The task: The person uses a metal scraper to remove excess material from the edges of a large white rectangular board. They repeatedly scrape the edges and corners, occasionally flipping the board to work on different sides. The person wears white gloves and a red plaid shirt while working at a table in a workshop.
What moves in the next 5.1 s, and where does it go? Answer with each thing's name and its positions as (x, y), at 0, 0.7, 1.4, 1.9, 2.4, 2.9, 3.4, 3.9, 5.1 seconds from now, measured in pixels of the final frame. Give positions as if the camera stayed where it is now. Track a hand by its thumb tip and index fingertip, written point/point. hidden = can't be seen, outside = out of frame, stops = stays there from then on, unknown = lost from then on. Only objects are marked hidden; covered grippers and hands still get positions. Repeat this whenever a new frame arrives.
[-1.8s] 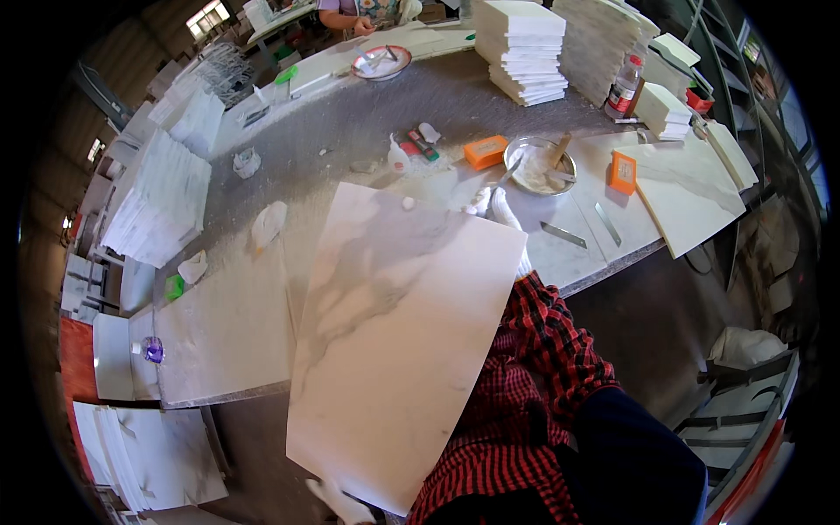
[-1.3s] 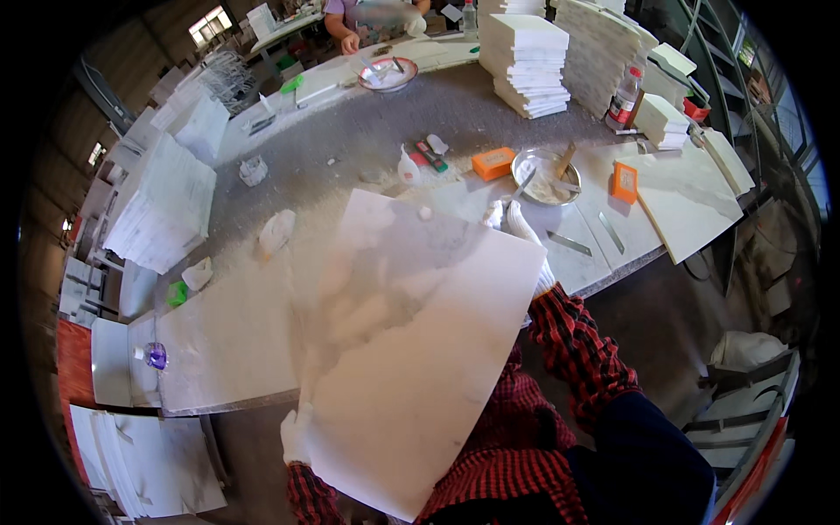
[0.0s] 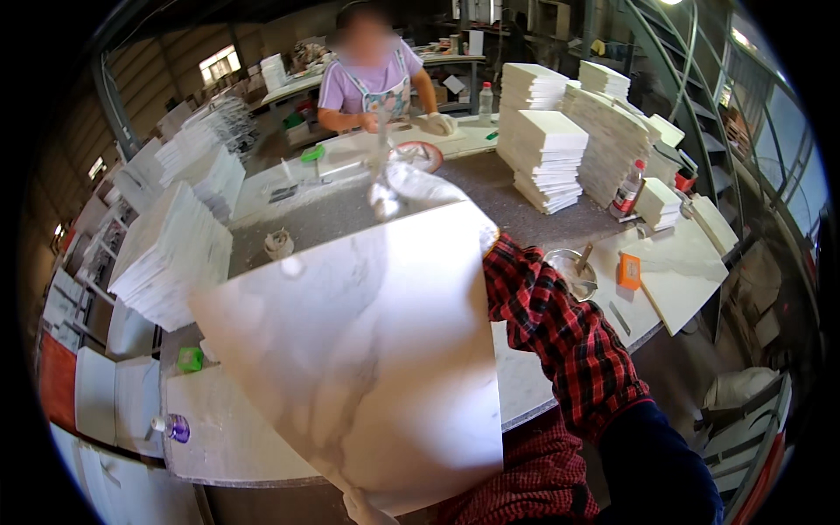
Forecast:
large white marble board: (374, 354) (387, 357) (352, 391) (356, 392) (359, 394) (349, 403) (348, 407) (360, 417) (391, 383)
metal scraper blade: (382, 142) (310, 179) (366, 207) (570, 289) (577, 290) stops
left hand: (351, 485)/(356, 478) (383, 474)/(388, 467) (395, 494)/(398, 492) (397, 497)/(391, 494) (396, 499)/(392, 496) (394, 498)/(392, 496) (393, 495)/(394, 494) (399, 496)/(400, 496) (286, 426)/(290, 415)
right hand: (396, 169)/(381, 176) (338, 208)/(327, 214) (387, 228)/(381, 234) (590, 295)/(592, 294) (599, 300)/(600, 296) (590, 435)/(596, 441) (567, 515)/(574, 507) (582, 511)/(586, 508) (522, 425)/(525, 444)

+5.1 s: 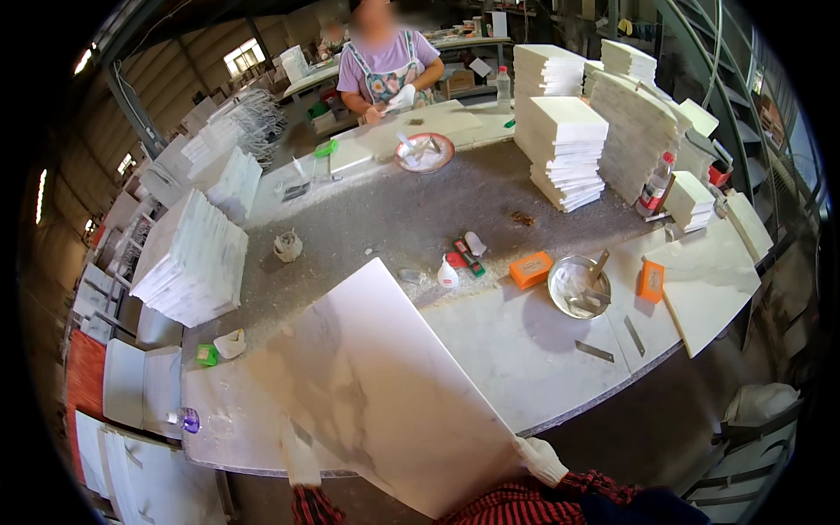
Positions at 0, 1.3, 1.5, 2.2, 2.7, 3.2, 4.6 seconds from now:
large white marble board: (383, 391) (461, 406) (454, 403) (451, 403) (460, 409) (468, 407) (469, 407)
left hand: (282, 427)/(288, 415) (363, 446)/(372, 434) (364, 442)/(367, 438) (372, 459)/(372, 450) (392, 457)/(394, 468) (400, 452)/(386, 467) (442, 323)/(431, 287)
right hand: (515, 441)/(518, 459) (587, 412)/(583, 416) (581, 408)/(579, 411) (593, 395)/(596, 396) (594, 407)/(594, 412) (595, 417)/(593, 419) (593, 420)/(595, 421)

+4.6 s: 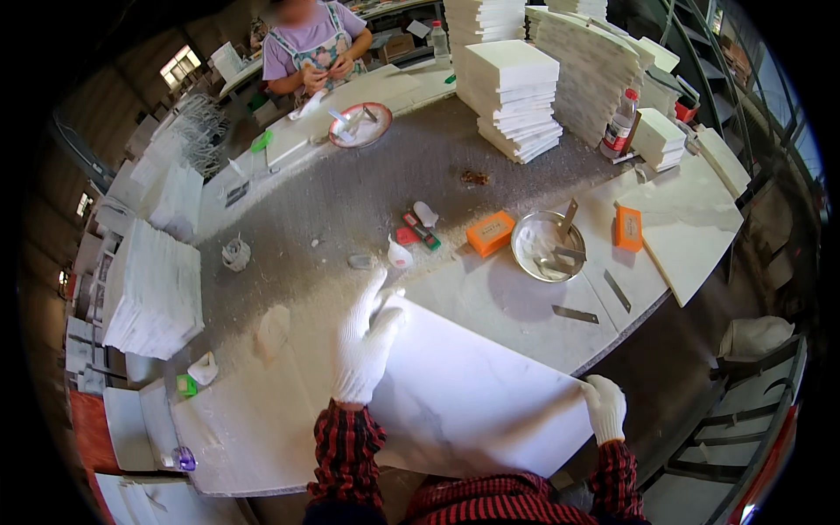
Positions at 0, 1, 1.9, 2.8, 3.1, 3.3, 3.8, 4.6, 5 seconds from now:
large white marble board: (449, 396) (460, 401) (478, 398) (442, 391) (435, 390) (431, 389) (440, 388) (462, 393) (442, 389)
metal scraper blade: (556, 266) (556, 266) (549, 263) (438, 315) (392, 301) (399, 286) (538, 258) (545, 252) (486, 265)
left hand: (398, 315)/(379, 275) (394, 319)/(365, 276) (391, 319)/(361, 280) (383, 320)/(352, 290) (384, 320)/(355, 289) (389, 321)/(359, 289) (393, 319)/(364, 280) (386, 324)/(354, 282) (394, 319)/(370, 279)
right hand: (587, 386)/(589, 385) (442, 325)/(438, 285) (568, 261)/(573, 257) (470, 316)/(450, 316) (421, 308)/(405, 308) (427, 292)/(411, 285) (561, 271)/(548, 258) (566, 257)/(554, 250) (521, 264)/(501, 261)

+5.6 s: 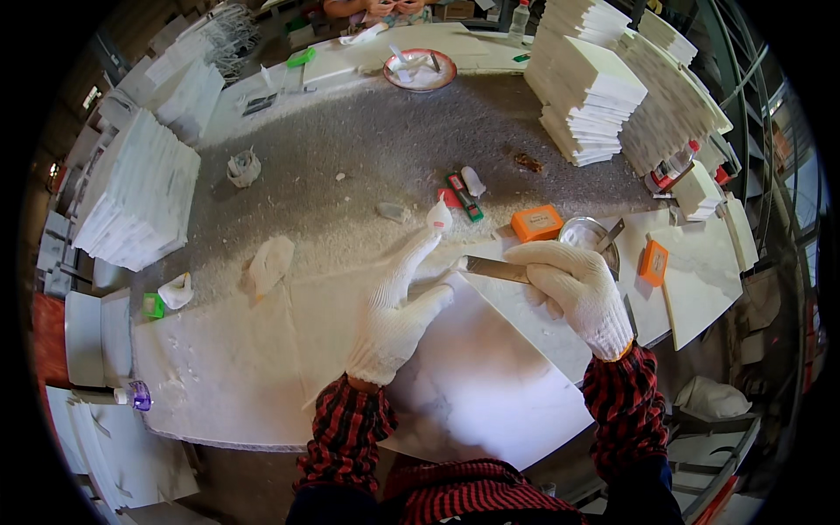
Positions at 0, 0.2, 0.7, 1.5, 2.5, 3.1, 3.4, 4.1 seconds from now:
large white marble board: (462, 378) (462, 379) (461, 378) (459, 379) (462, 381) (483, 379) (490, 386) (464, 378)
metal scraper blade: (496, 269) (497, 270) (496, 269) (499, 268) (503, 279) (595, 272) (590, 267) (554, 274)
right hand: (539, 273)/(515, 260) (538, 275)/(516, 260) (540, 274)/(517, 260) (544, 274)/(523, 262) (540, 286)/(521, 265) (610, 280)/(600, 272) (599, 270)/(590, 263) (578, 282)/(556, 269)

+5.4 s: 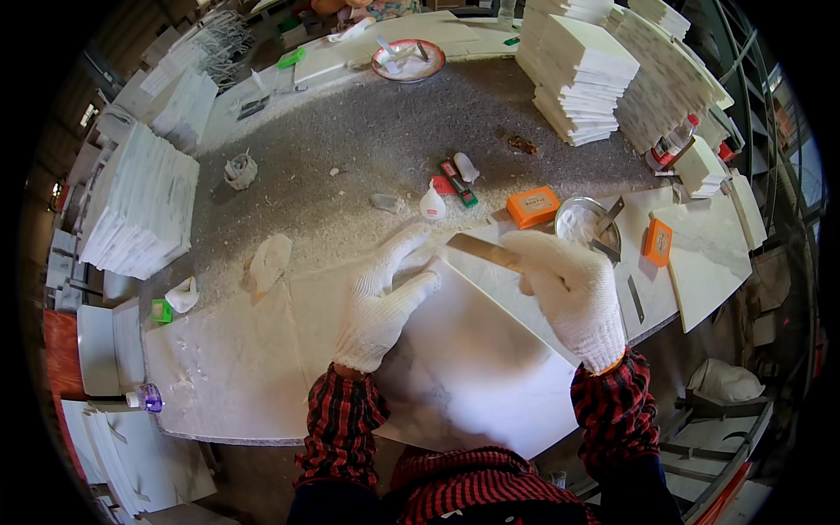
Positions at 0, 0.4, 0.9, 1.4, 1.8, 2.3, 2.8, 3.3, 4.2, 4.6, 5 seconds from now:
large white marble board: (455, 365) (467, 363) (472, 363) (459, 351) (457, 355) (469, 362) (464, 364) (463, 364) (459, 365) (460, 365) (454, 386)
metal scraper blade: (484, 251) (592, 255) stops
small white glue bottle: (432, 203) (432, 203) (432, 203) (434, 202) (448, 201) (520, 264) (514, 262) (509, 259) (508, 257) (510, 254) (518, 226)
left hand: (436, 281)/(418, 233) (434, 277)/(420, 232) (430, 284)/(413, 240) (433, 286)/(416, 237) (434, 286)/(418, 238) (435, 281)/(421, 238) (432, 282)/(420, 239) (430, 284)/(422, 241) (416, 276)/(400, 226) (391, 266)/(378, 220) (397, 259)/(386, 220)
right hand: (537, 264)/(515, 245) (609, 261)/(602, 251) (578, 238)/(577, 232) (432, 218)/(439, 199) (447, 217)/(445, 200) (524, 266)/(509, 263) (523, 287)/(501, 253) (512, 262)/(496, 252) (517, 250)/(499, 248) (518, 246)/(502, 245) (533, 219)/(516, 234)

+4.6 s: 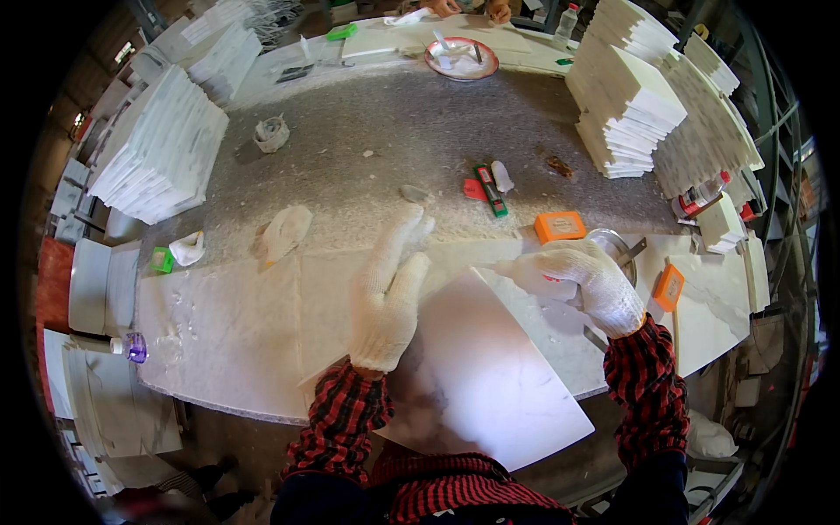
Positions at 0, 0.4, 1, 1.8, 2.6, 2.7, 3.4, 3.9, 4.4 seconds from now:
large white marble board: (469, 375) (458, 395) (462, 377) (477, 381) (480, 387) (480, 384) (473, 382) (482, 384) (471, 381)
metal scraper blade: (615, 290) (615, 290) (615, 290) (615, 290) (615, 290) (615, 290) (608, 280) (614, 285) (587, 285)
small white glue bottle: (541, 276) (552, 251) (478, 221) (484, 218) stops
left hand: (419, 263)/(413, 214) (426, 257)/(422, 215) (412, 253)/(413, 219) (397, 247)/(403, 216) (406, 242)/(405, 214) stops
right hand: (546, 268)/(530, 264) (567, 245)/(546, 256) (464, 222)/(470, 213) (633, 320)/(653, 303) (627, 306)/(637, 295) (619, 302)/(629, 290) (618, 286)/(618, 285) (620, 289)/(615, 285) (601, 286)/(590, 282)

